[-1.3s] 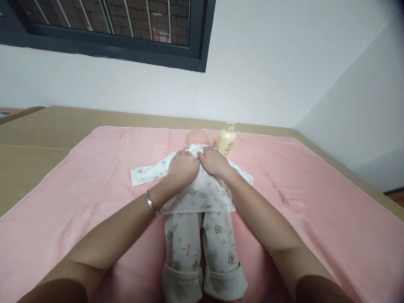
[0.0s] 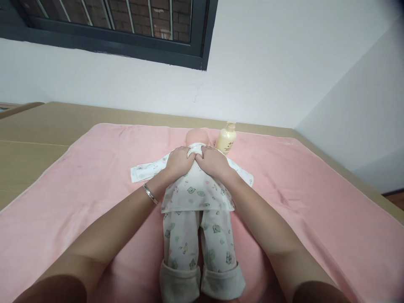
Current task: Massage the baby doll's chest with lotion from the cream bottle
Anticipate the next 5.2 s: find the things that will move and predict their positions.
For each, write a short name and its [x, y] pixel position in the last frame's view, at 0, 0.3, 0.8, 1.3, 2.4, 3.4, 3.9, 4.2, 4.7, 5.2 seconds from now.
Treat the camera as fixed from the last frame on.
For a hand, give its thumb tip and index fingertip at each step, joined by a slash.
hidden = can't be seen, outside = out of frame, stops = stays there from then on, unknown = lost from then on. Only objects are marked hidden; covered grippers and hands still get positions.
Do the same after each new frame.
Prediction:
right hand: [198, 153]/[200, 154] [198, 153]/[201, 154] [199, 155]/[203, 162] [199, 156]/[204, 159] [200, 157]/[203, 160] [198, 151]/[201, 149] [198, 155]/[202, 151] [199, 154]/[200, 155] [196, 158]/[200, 152] [196, 158]/[200, 150]

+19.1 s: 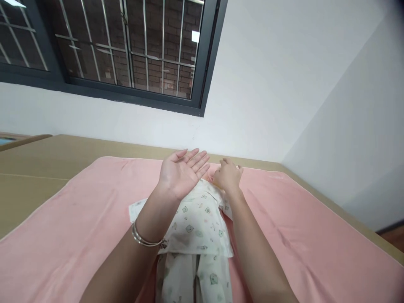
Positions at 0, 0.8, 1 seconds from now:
left hand: [189, 151]/[197, 147] [182, 153]/[191, 144] [178, 153]/[195, 151]
right hand: [221, 171]/[219, 162] [217, 163]/[214, 150] [172, 197]/[178, 161]

